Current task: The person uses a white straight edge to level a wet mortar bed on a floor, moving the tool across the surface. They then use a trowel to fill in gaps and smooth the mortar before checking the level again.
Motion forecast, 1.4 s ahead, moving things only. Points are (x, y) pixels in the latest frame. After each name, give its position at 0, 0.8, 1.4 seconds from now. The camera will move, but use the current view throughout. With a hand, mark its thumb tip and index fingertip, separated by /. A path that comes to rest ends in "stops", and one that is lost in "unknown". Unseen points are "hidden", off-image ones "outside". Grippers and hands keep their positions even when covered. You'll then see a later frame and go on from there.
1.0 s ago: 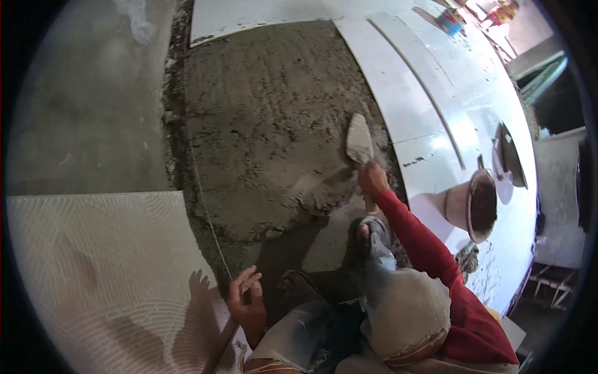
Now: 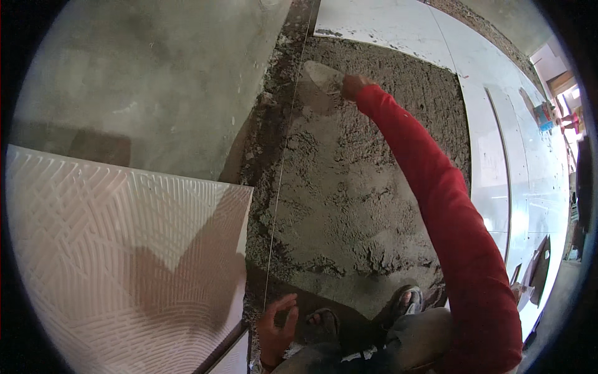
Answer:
mortar-covered metal trowel: (325, 79) (313, 123) (375, 81)
right hand: (343, 89)/(347, 90) (348, 137)/(351, 138) (392, 99)/(395, 103)

